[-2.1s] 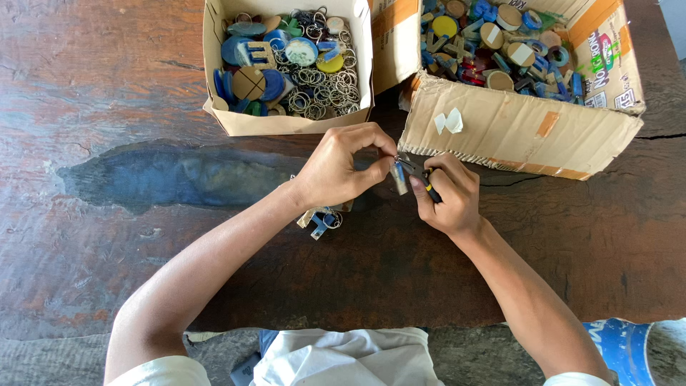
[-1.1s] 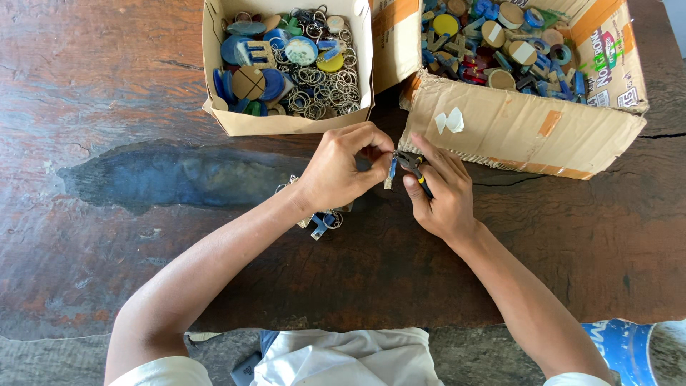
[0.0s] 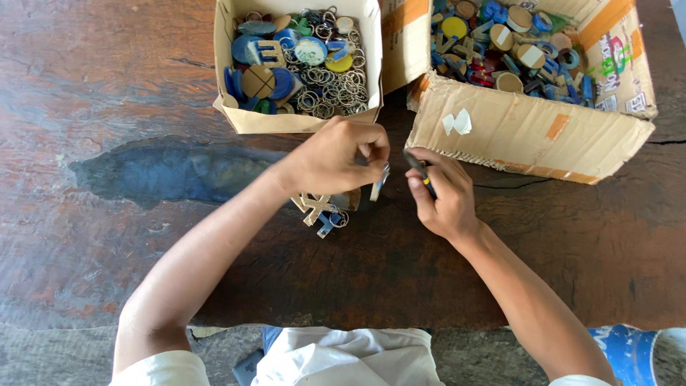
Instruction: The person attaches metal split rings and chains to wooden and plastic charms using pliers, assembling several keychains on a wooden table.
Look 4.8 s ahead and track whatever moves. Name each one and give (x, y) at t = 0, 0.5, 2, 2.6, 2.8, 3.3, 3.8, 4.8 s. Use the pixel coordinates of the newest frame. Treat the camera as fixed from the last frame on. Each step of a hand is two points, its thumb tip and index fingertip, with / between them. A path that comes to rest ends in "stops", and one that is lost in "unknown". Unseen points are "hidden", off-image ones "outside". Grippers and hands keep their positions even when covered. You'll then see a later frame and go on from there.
needle-nose pliers with black and yellow handles: (421, 173) (428, 169) (413, 172) (399, 175) (397, 181) (393, 183) (392, 176) (450, 161)
blue and wood letter A keychain: (378, 184) (335, 216) (356, 232) stops
metal split ring with chain: hidden hidden (330, 57) (413, 52) hidden hidden hidden (421, 164)
left hand: (385, 164)/(384, 164) (348, 195)/(348, 197) (340, 65)/(344, 66) (423, 36)/(422, 30) (461, 6)/outside (428, 54)/(430, 56) (477, 31)/(478, 33) (437, 124)/(450, 119)
right hand: (412, 177)/(413, 177) (418, 170)/(414, 175) (408, 176)/(411, 181) (399, 183)/(401, 183) (391, 183)/(397, 185) (385, 185)/(396, 184) (386, 180)/(397, 180) (413, 179)/(411, 175)

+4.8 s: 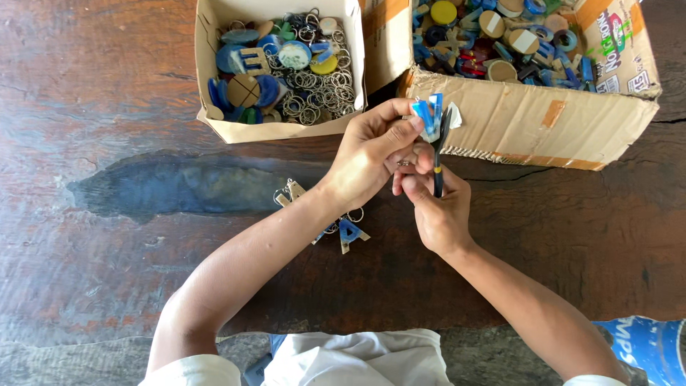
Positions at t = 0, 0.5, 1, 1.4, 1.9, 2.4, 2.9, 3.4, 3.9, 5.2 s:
needle-nose pliers with black and yellow handles: (438, 158) (432, 182) (430, 184) (430, 149) (422, 149) (424, 150) (420, 162) (412, 164) (408, 167) (410, 182)
blue and wood letter V charm: (429, 117) (430, 122) (432, 132) (370, 106) (382, 165) (380, 169) (379, 172) (359, 145) (359, 143) (358, 159)
metal split ring with chain: (405, 163) (402, 170) (400, 176) (399, 180) (407, 178) (408, 183) (396, 163) (381, 140) (381, 139) (382, 161)
left hand: (418, 121)/(432, 115) (424, 130)/(434, 124) (429, 142)/(438, 133) (366, 107)/(376, 118) (400, 171)/(404, 161) (405, 173)/(405, 172) (400, 168)/(401, 165) (382, 145)/(385, 138) (380, 143)/(381, 138) (370, 126)/(384, 129)
right hand: (402, 178)/(401, 174) (402, 173)/(403, 181) (393, 183)/(410, 194) (404, 177)/(407, 174) (409, 167)/(409, 177) (411, 168)/(410, 180) (405, 170)/(398, 168) (403, 170)/(394, 158) (403, 173)/(394, 168) (401, 187)/(411, 192)

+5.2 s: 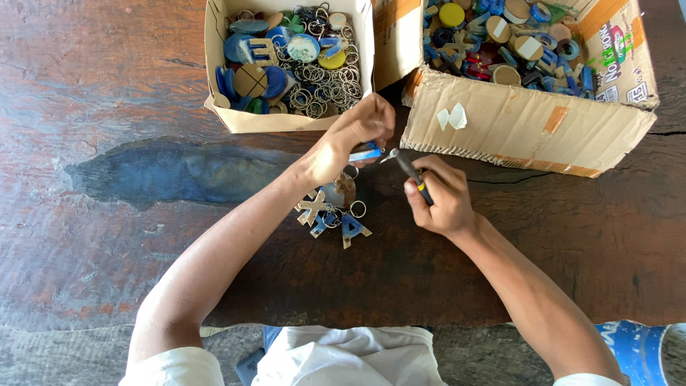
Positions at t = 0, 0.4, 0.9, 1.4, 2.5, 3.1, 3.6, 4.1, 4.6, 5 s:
needle-nose pliers with black and yellow handles: (415, 179) (406, 189) (406, 190) (407, 185) (421, 169) (419, 161) (419, 161) (421, 172) (416, 161) (416, 160)
blue and wood letter V charm: (366, 153) (367, 159) (365, 161) (366, 160) (393, 159) (395, 153) (394, 151) (394, 156) (333, 201) (336, 212)
metal split ring with chain: (388, 157) (376, 168) (377, 173) (376, 171) (400, 146) hidden hidden hidden hidden hidden
left hand: (380, 121)/(393, 125) (373, 144)/(391, 127) (368, 148)/(389, 128) (369, 146)/(386, 127) (392, 147)/(395, 144) (397, 143)/(394, 142) (398, 139)/(393, 141) (394, 149)/(392, 148) (351, 184)/(349, 182) (347, 194)/(347, 197)
right hand: (407, 183)/(416, 190) (399, 194)/(405, 204) (402, 196)/(400, 214) (403, 191)/(401, 215) (413, 171)/(425, 179) (410, 168)/(420, 166) (408, 170)/(422, 171) (411, 176)/(427, 181) (408, 166)/(410, 163) (410, 165)/(408, 166)

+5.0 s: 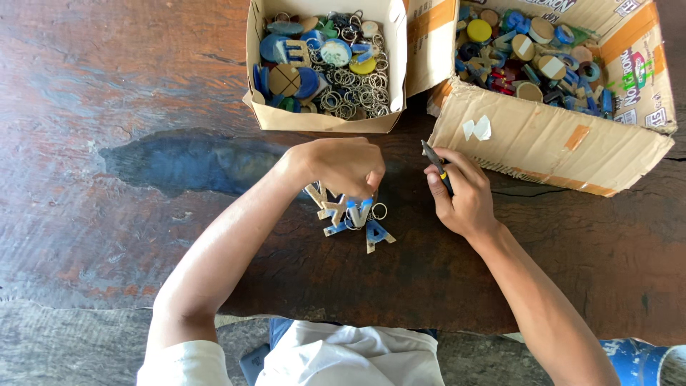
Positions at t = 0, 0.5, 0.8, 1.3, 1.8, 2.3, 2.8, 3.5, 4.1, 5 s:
needle-nose pliers with black and yellow handles: (438, 167) (428, 168) (428, 167) (427, 168) (420, 175) (411, 173) (413, 173) (409, 173) (477, 165) (416, 180)
yellow round disc charm: (479, 31) (479, 31) (479, 31) (479, 31) (479, 31) (479, 31) (472, 40) (515, 71) (388, 113) (418, 142)
metal split ring with chain: hidden hidden hidden (368, 56) hidden hidden hidden hidden (374, 150) hidden
left hand: (369, 195)/(368, 198) (342, 76)/(351, 79) (327, 79)/(333, 85) (365, 58)/(364, 63) (442, 43)/(435, 31) (469, 33)/(470, 42) (452, 42)/(466, 36) (509, 68)/(485, 82) (378, 115)/(389, 110) (411, 143)/(425, 138)
right hand: (433, 171)/(429, 172) (424, 175)/(425, 170) (424, 174)/(424, 173) (422, 174)/(423, 173) (415, 176)/(417, 175) (411, 176)/(416, 177) (409, 176)/(417, 177) (405, 176)/(410, 174) (449, 164)/(453, 160) (403, 183)/(410, 184)

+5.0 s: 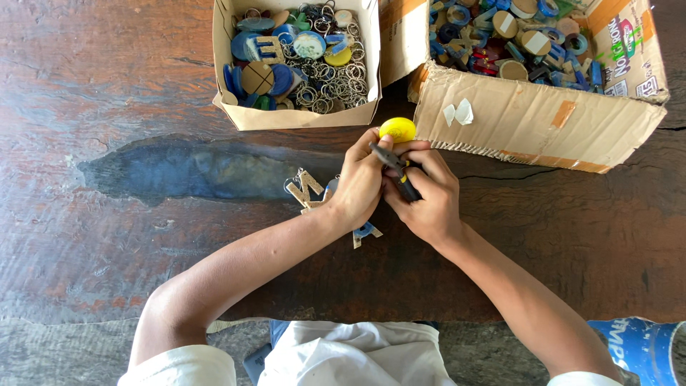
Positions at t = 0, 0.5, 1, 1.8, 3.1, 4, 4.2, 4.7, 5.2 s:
needle-nose pliers with black and yellow handles: (398, 170) (413, 166) (432, 152) (437, 152) (421, 174) (423, 169) (427, 165) (426, 170) (413, 172)
yellow round disc charm: (398, 131) (408, 134) (378, 142) (378, 160) (374, 173) stops
metal split ring with chain: hidden hidden (396, 177) (405, 175) (387, 188) (402, 176) (402, 175) (400, 179) (396, 170)
left hand: (390, 132)/(405, 126) (400, 137)/(411, 133) (377, 146)/(388, 132) (404, 162)/(407, 161) (398, 166)/(395, 177) (400, 172)/(398, 172) (399, 173)/(398, 169) stops
right hand: (385, 174)/(392, 175) (396, 176)/(403, 175) (410, 174)/(410, 173) (409, 174)/(412, 170) (400, 179)/(407, 175) (408, 176)/(410, 175) (408, 175)/(410, 171) (409, 173)/(410, 171) (402, 173)/(402, 175)

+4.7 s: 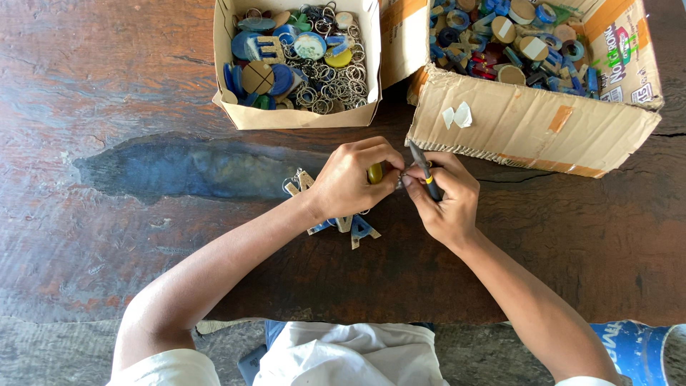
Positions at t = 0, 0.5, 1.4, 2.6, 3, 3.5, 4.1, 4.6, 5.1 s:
yellow round disc charm: (374, 173) (375, 170) (362, 154) (371, 147) (383, 146) (384, 138) (383, 140) (378, 169) (386, 168)
metal split ring with chain: (400, 180) (396, 171) (389, 155) (393, 157) (380, 170) (396, 155) (398, 149) (394, 152) (393, 160)
left hand: (398, 173)/(401, 167) (397, 174)/(397, 167) (386, 153)/(386, 154) (372, 164)/(385, 134) (380, 148)/(389, 140) (381, 140)/(388, 131) (381, 140)/(389, 132) (388, 147)/(393, 140) (385, 156)/(393, 149)
right hand: (408, 174)/(409, 172) (401, 174)/(402, 176) (410, 181)/(411, 193) (417, 178)/(423, 187) (413, 185)/(421, 200) (421, 173)/(420, 196) (426, 168)/(422, 193) (411, 176)/(425, 183) (408, 171)/(430, 184)

